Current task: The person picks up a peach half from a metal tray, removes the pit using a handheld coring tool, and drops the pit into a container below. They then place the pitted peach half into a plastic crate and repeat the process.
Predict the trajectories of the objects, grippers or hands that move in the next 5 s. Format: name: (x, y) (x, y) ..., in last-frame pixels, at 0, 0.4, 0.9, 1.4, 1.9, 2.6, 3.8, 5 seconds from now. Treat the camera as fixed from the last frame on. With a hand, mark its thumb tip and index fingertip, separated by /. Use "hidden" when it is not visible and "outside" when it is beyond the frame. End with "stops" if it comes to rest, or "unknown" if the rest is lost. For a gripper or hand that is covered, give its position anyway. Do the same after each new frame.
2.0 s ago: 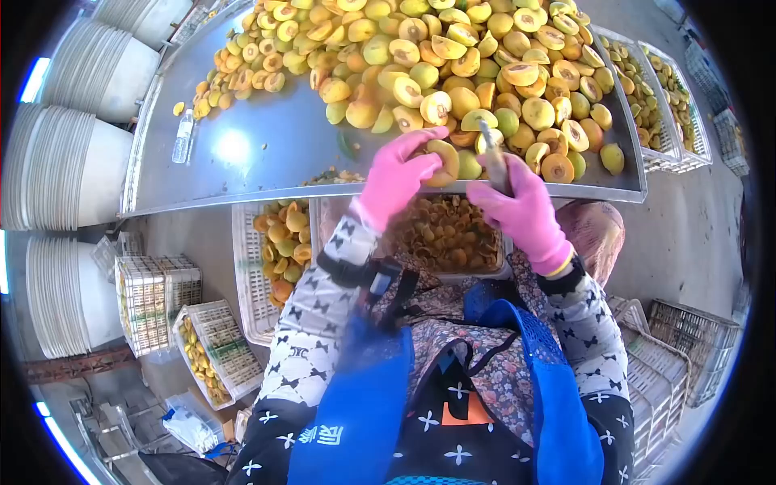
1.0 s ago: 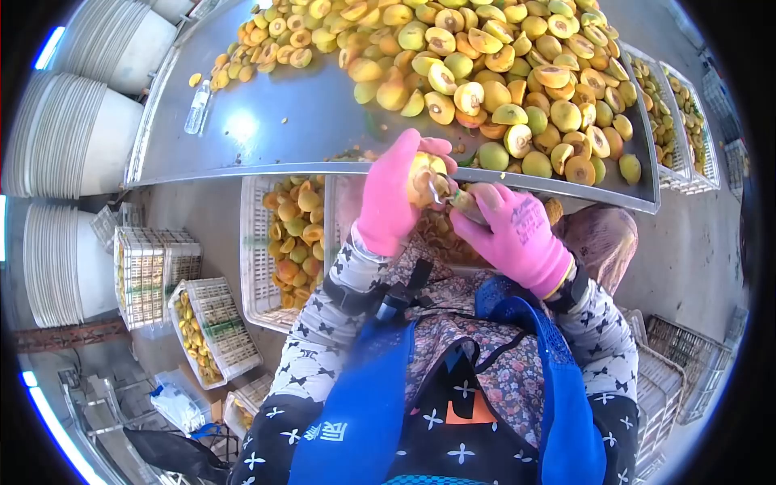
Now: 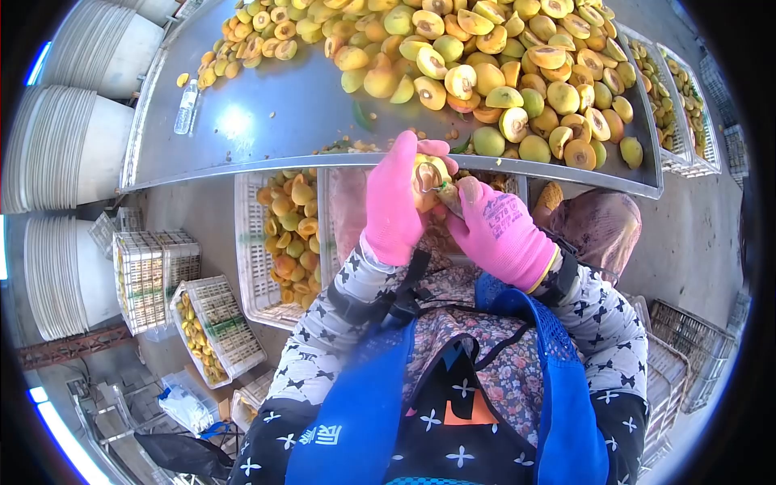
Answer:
metal coring tool: (449, 196) (450, 219) (440, 220) (446, 233) (463, 247) (517, 187) (466, 211) (465, 238)
yellow peach half: (429, 181) (431, 199) (425, 195) (430, 206) (296, 205) hidden hidden hidden
yellow peach half: (381, 81) (381, 81) (381, 81) (381, 81) (381, 81) (385, 85) (440, 181) (393, 199)
left hand: (417, 148)/(439, 145) (422, 153)/(452, 178) (407, 142)/(446, 168) (430, 150)/(454, 192) (300, 167)/(310, 160) (450, 107)/(428, 83) (434, 163)/(442, 139) (380, 160)/(408, 168)
right hand: (445, 216)/(462, 200) (451, 243)/(457, 220) (432, 254)/(437, 259) (446, 262)/(453, 272) (470, 265)/(478, 253) (520, 211)/(519, 197) (462, 236)/(470, 210) (465, 272)/(470, 275)

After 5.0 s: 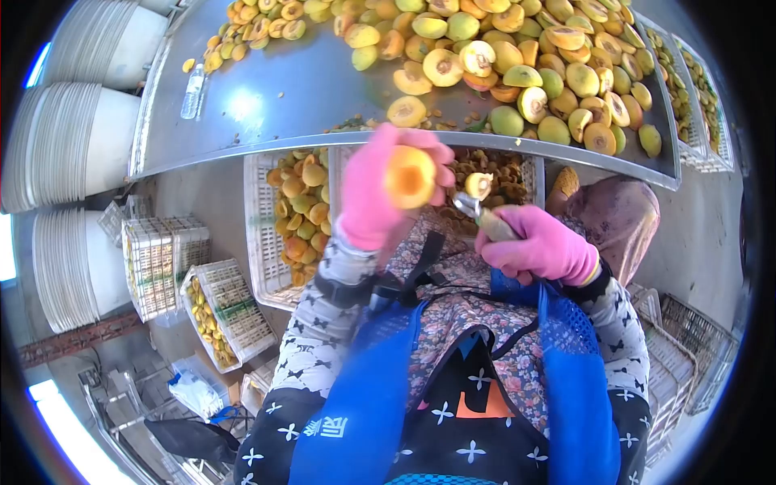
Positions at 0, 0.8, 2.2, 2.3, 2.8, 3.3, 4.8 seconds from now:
metal coring tool: (485, 219) (509, 154) (472, 204) (478, 214) (475, 216) (505, 206) (477, 173)
yellow peach half: (406, 112) (417, 103) (459, 166) (462, 179) (456, 178) hidden hidden
yellow peach half: (412, 80) (412, 80) (412, 80) (412, 80) (412, 80) (412, 80) (449, 168)
left hand: (395, 135)/(425, 145) (412, 90)/(411, 80) (444, 111)/(480, 113) (459, 121)/(500, 134) (449, 128)/(480, 148) (415, 81)/(389, 74) (440, 134)/(439, 106)
right hand: (485, 256)/(489, 259) (499, 178)/(497, 164) (459, 244)/(465, 253) (470, 254)/(473, 260) (478, 240)/(484, 236) (512, 222)/(524, 209) (486, 191)/(492, 168)

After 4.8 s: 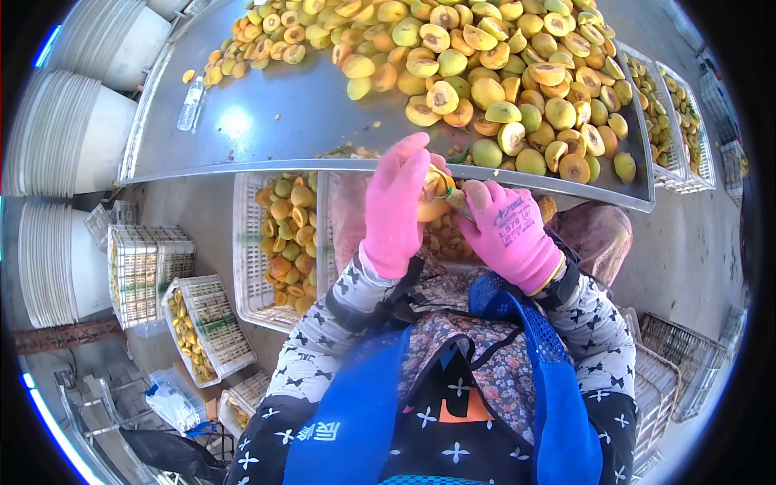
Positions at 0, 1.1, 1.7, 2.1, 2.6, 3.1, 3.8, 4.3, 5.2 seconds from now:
metal coring tool: (457, 200) (442, 224) (453, 227) (455, 245) (513, 207) (492, 166) (448, 222) (445, 255) (488, 221)
yellow peach half: (432, 195) (435, 193) (446, 192) (348, 213) hidden hidden hidden hidden hidden
yellow peach half: (443, 97) (443, 97) (443, 97) (443, 97) (446, 93) (429, 126) (429, 182) (434, 206) hidden
yellow peach half: (422, 112) (422, 112) (422, 112) (422, 112) (422, 112) (422, 112) (422, 112) (422, 112) (356, 125)
left hand: (425, 165)/(425, 139) (412, 147)/(437, 152) (422, 149)/(450, 149) (359, 194)/(361, 171) (448, 112)/(449, 76) (434, 118)/(436, 98) (430, 146)/(445, 144) (439, 159)/(461, 191) (348, 124)/(364, 99)
right hand: (465, 217)/(470, 196) (429, 251)/(435, 254) (457, 255)/(457, 266) (454, 273)/(452, 272) (507, 226)/(517, 220) (484, 190)/(495, 154) (436, 244)/(449, 225) (443, 293)/(439, 289) (494, 239)/(489, 224)

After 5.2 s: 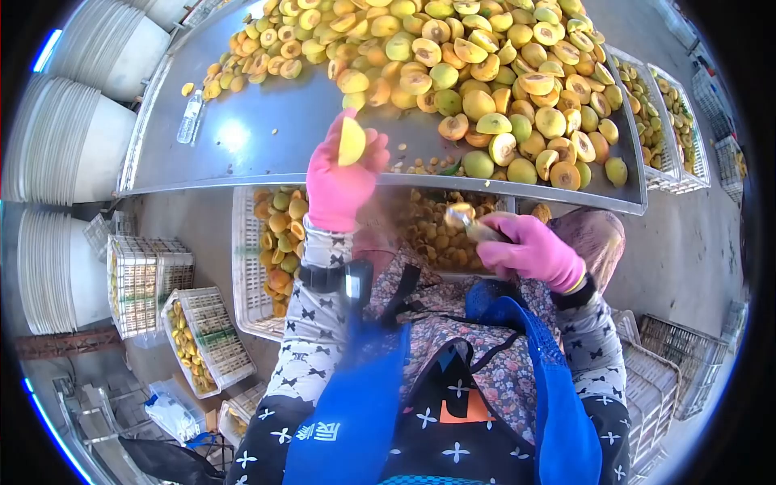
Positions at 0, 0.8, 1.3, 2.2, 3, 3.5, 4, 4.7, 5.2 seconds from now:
metal coring tool: (479, 230) (460, 244) (436, 226) (432, 243) (508, 215) (446, 193) (439, 220) (425, 231) (426, 239)
yellow peach half: (350, 141) (365, 206) (406, 223) (420, 220) hidden hidden hidden hidden hidden
yellow peach half: (354, 101) (354, 101) (354, 101) (354, 101) (353, 87) (400, 167) (413, 205) (412, 201) (418, 207)
left hand: (343, 140)/(358, 115) (346, 182)/(374, 174) (415, 208)/(417, 186) (409, 175)/(436, 202) (367, 102)/(342, 84) (374, 144)/(401, 129) (391, 170)/(409, 167) (413, 184)/(409, 171) (389, 166)/(422, 179)
right hand: (484, 248)/(480, 233) (455, 260)/(465, 244) (441, 244)/(446, 218) (428, 268)/(432, 263) (506, 232)/(508, 222) (446, 214)/(453, 181) (447, 238)/(451, 218) (421, 253)/(430, 231) (421, 266)/(429, 245)

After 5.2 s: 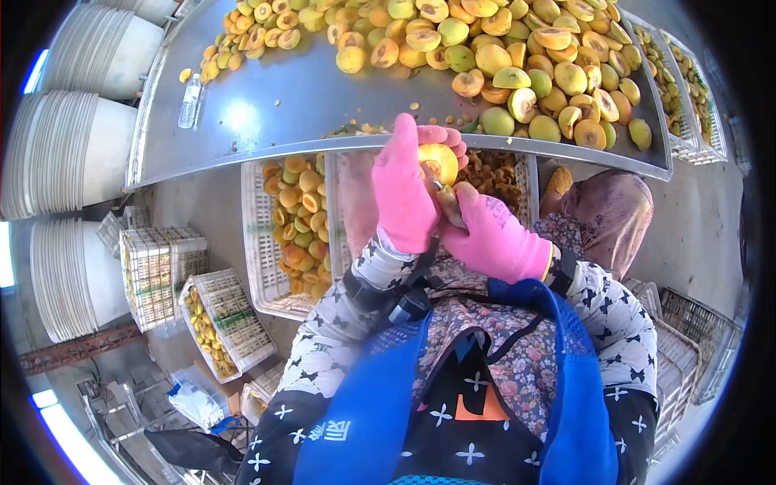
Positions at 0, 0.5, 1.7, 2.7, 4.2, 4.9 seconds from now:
metal coring tool: (447, 202) (449, 208) (455, 236) (469, 153) (456, 146) (452, 173)
yellow peach half: (436, 166) (437, 176) (415, 175) hidden hidden hidden
yellow peach half: (352, 59) (352, 59) (352, 59) (390, 108) (418, 135) (430, 137)
left hand: (401, 120)/(439, 134) (414, 121)/(449, 149) (397, 140)/(424, 153) (369, 90)/(400, 78) (424, 120)/(428, 101) (414, 106)/(441, 116)
right hand: (443, 232)/(450, 209) (443, 237)/(448, 225) (468, 251)/(471, 239) (469, 173)/(475, 146) (466, 169)/(468, 146) (453, 200)/(459, 175)

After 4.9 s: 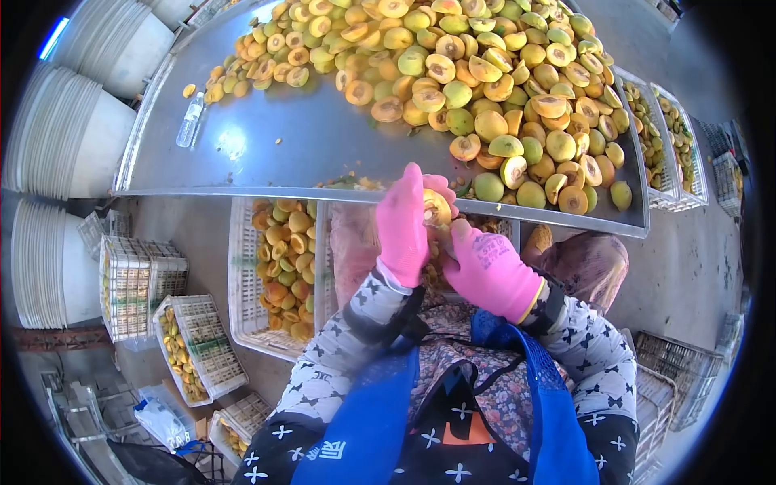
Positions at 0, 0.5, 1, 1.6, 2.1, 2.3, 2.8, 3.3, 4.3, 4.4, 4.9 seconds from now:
metal coring tool: (446, 238) (466, 260) (480, 275) (539, 192) (477, 201) (452, 277) (467, 233) (455, 247) (477, 302) (469, 291) (484, 243)
yellow peach half: (434, 210) (429, 227) hidden hidden hidden hidden hidden hidden hidden hidden hidden
yellow peach half: (464, 147) (464, 147) (464, 147) (477, 167) (447, 197) (433, 212) (445, 226) (444, 215) (278, 255) hidden hidden
yellow peach half: (387, 109) (387, 109) (387, 109) (387, 109) (387, 109) (387, 109) (387, 109) (387, 109) (387, 109) (387, 109) (392, 128)
left hand: (421, 177)/(443, 186) (438, 188)/(455, 210) (357, 138)/(349, 142) (484, 165)/(475, 143) (452, 190)/(466, 179) (414, 178)/(438, 171) (442, 191)/(450, 175) (413, 166)/(447, 172) (284, 216)/(281, 203) (273, 183)/(268, 172) (401, 133)/(383, 118)
right hand: (444, 262)/(452, 240) (458, 300)/(455, 298) (485, 299)/(495, 281) (518, 208)/(522, 192) (467, 219)/(476, 205) (452, 297)/(457, 278) (471, 247)/(479, 234) (446, 280)/(454, 262) (486, 319)/(490, 301) (481, 310)/(486, 290) (485, 261)/(495, 251)

